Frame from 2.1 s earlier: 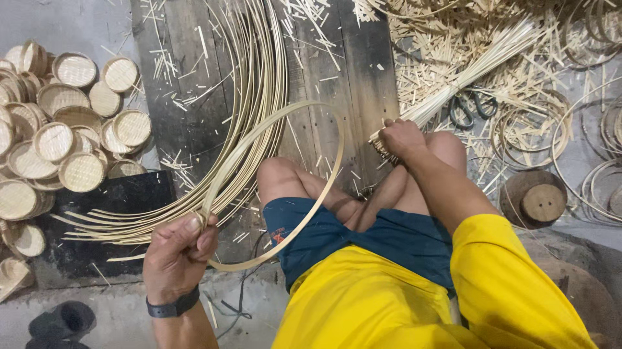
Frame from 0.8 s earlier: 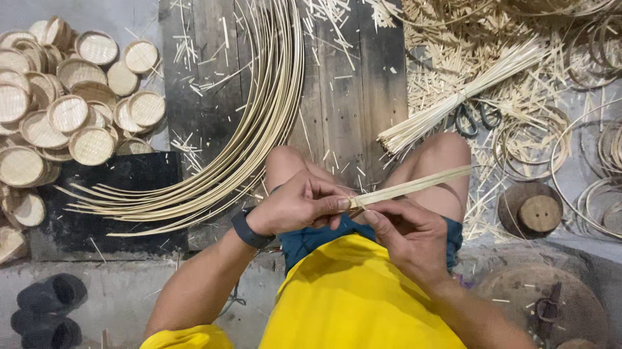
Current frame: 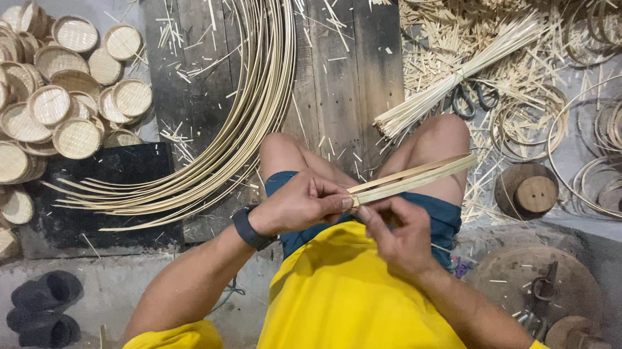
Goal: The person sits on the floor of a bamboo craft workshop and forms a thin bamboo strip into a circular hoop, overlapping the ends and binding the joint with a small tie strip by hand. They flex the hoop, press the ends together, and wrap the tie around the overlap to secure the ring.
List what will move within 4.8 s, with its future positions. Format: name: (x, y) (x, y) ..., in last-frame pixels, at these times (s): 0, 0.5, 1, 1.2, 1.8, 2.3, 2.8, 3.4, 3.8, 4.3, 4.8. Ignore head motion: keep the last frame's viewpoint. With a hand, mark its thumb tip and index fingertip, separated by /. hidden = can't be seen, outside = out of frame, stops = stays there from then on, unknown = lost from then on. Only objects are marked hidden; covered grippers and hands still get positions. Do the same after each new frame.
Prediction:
bamboo strip hoop: (389, 188) (393, 184) (380, 177) (372, 170) (373, 168) (368, 146) (361, 166) (369, 173) (376, 174) (388, 178) (384, 180)
thin bamboo tie strip: (358, 204) (353, 171) (336, 125) (363, 196) (353, 79) (538, 209) (447, 154) (370, 190) (372, 203) (348, 161) (359, 157)
left hand: (348, 203)/(356, 209) (357, 197)/(365, 200) (351, 181)/(354, 189) (346, 164)/(348, 174) (354, 192)/(361, 193) (331, 142)/(340, 155) (336, 151)/(341, 162) (343, 172)/(348, 181) (346, 173)/(350, 182) (351, 186)/(353, 196) (356, 188)/(360, 193)
right hand: (366, 209)/(367, 213) (374, 175)/(384, 151) (355, 172)/(352, 169) (386, 215)/(378, 215) (347, 80)/(343, 97) (560, 177)/(544, 158) (478, 154)/(495, 150) (380, 201)/(383, 215) (383, 215)/(391, 230) (348, 145)/(353, 144) (386, 205)/(390, 193)

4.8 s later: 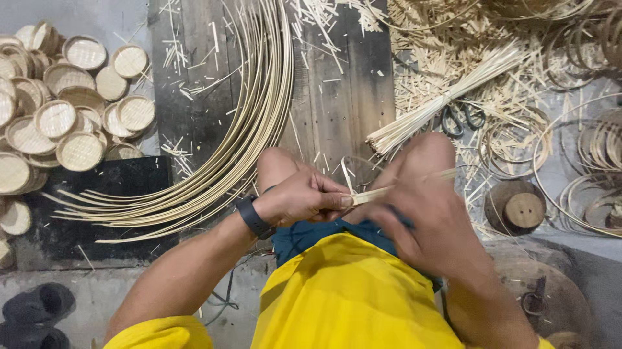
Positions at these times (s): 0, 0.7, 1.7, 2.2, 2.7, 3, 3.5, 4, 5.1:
bamboo strip hoop: (374, 195) (369, 187) (362, 187) (364, 189) (336, 150) (330, 127) (380, 156) (338, 122) (324, 131)
thin bamboo tie strip: (349, 173) (357, 194) (327, 119) (353, 179) (290, 132) (332, 162) (321, 156) (342, 189) (302, 150)
left hand: (348, 202)/(352, 207) (344, 184)/(345, 196) (342, 183)/(344, 190) (346, 194)/(351, 201) (325, 168)/(335, 168) (323, 154)/(329, 149) (351, 188)/(361, 182) (329, 156)/(337, 147) (305, 158)/(294, 138)
right hand: (375, 218)/(378, 207) (389, 191)/(383, 195) (335, 143)/(336, 143) (373, 147)/(370, 164) (339, 177)/(331, 168) (334, 192)/(327, 182) (327, 125)/(319, 139) (352, 190)/(347, 185) (312, 152)/(307, 156)

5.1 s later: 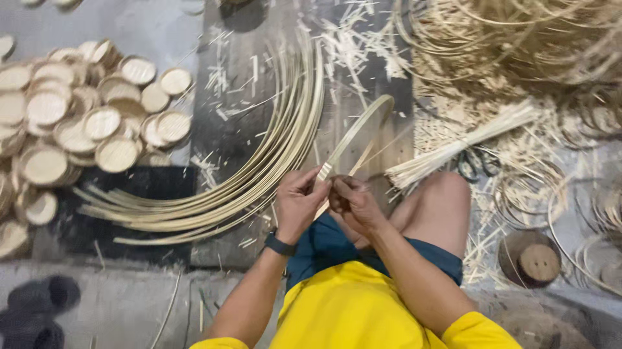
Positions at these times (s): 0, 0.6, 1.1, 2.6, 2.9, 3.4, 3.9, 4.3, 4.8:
bamboo strip hoop: (348, 160) (357, 142) (371, 255) (274, 182) (275, 180) (280, 182) (307, 137) (302, 150) (294, 151)
thin bamboo tie strip: (325, 174) (314, 172) (330, 159) (359, 133) (351, 130) (358, 156) (374, 172) (392, 137) (403, 130)
left hand: (327, 183)/(319, 163) (308, 208)/(305, 201) (336, 194)/(338, 184) (369, 163)/(362, 176) (371, 164)/(362, 176) (375, 166)/(366, 178) (376, 170)/(382, 182) (371, 173)/(380, 187) (384, 184)/(391, 190)
right hand: (334, 178)/(328, 181) (305, 187)/(309, 186) (334, 171)/(334, 165) (370, 177)/(375, 183) (373, 177)/(379, 183) (368, 186)/(371, 188) (381, 163)/(370, 161) (380, 141)/(377, 145) (388, 135)/(389, 141)

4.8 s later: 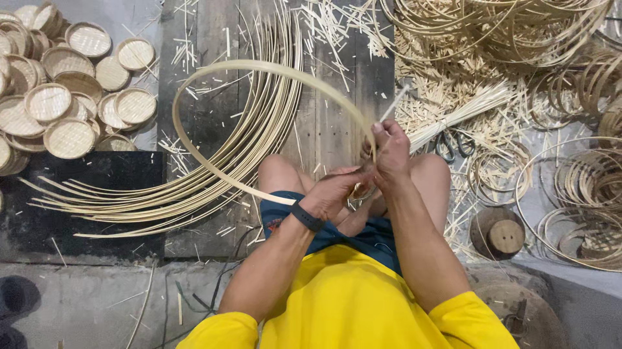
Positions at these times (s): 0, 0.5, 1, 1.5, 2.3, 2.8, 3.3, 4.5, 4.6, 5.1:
bamboo strip hoop: (275, 134) (293, 73) (442, 204) (407, 200) (397, 212) (383, 200) (354, 144) (363, 130) (364, 127) (363, 98)
thin bamboo tie strip: (389, 111) (354, 131) (387, 127) hidden hidden hidden hidden hidden hidden hidden
left hand: (368, 167)/(375, 173) (319, 140)/(324, 137) (350, 174)/(351, 177) (338, 155)/(348, 159) (310, 132)/(330, 175) (309, 150)/(309, 171) (261, 128)/(276, 145) (264, 118)/(276, 144) (261, 116)/(273, 142) (261, 132)/(284, 160)
right hand: (373, 116)/(374, 122) (388, 121)/(385, 124) (363, 116)/(363, 118) (343, 169)/(356, 141) (326, 175)/(345, 163) (380, 128)/(407, 144) (462, 125)/(431, 133) (469, 134)/(449, 142) (472, 132)/(453, 143) (460, 141)/(441, 146)

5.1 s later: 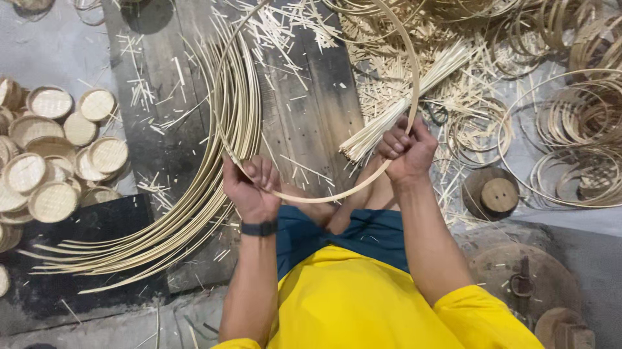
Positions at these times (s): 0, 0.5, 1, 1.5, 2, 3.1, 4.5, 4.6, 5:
bamboo strip hoop: (317, 95) (310, 86) (519, 155) stops
long flat bamboo strip: hidden hidden hidden hidden hidden (203, 221) (315, 212) (311, 212) (320, 209)
left hand: (219, 156)/(248, 177) (208, 163)/(238, 182) (228, 182)/(236, 177) (229, 189)/(204, 174) (229, 200)/(220, 193) (236, 218)/(236, 212) (58, 250)/(68, 234) (71, 239)/(90, 229) (240, 182)/(239, 190)
right hand: (421, 115)/(402, 124) (421, 115)/(398, 125) (592, 58)/(569, 57) (389, 175)/(387, 175) (379, 181)/(382, 180) (442, 99)/(402, 99) unknown

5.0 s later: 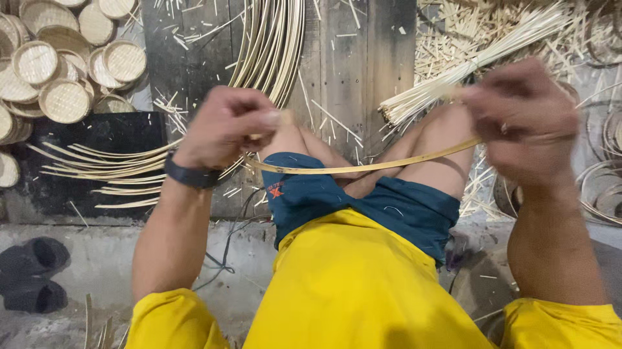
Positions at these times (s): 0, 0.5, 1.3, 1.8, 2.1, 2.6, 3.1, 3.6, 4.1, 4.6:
long flat bamboo strip: (360, 168) (341, 171) (357, 168) (360, 166) (367, 161) (310, 100) (235, 127) (371, 144) (382, 151) (382, 155)
short bamboo tie strip: (336, 120) (336, 120) (336, 120) (336, 120) (336, 120) (336, 120) (328, 114) (342, 140) (365, 184) (362, 195)
left hand: (276, 119)/(272, 128) (346, 120)/(343, 139) (360, 144)/(362, 150) (349, 154)/(355, 150) (362, 155)/(353, 168) (240, 122)/(253, 132) (136, 185)/(164, 185) (323, 150)/(332, 157) (337, 162)/(346, 168) (339, 167)/(352, 166)
right hand: (477, 108)/(463, 94) (398, 141)/(365, 138) (390, 148)/(388, 134) (400, 166)/(373, 149) (395, 162)/(370, 149) (368, 100)/(368, 91) (327, 119)/(333, 107) (516, 98)/(495, 114) (372, 200)/(377, 205) (364, 203)/(371, 210)

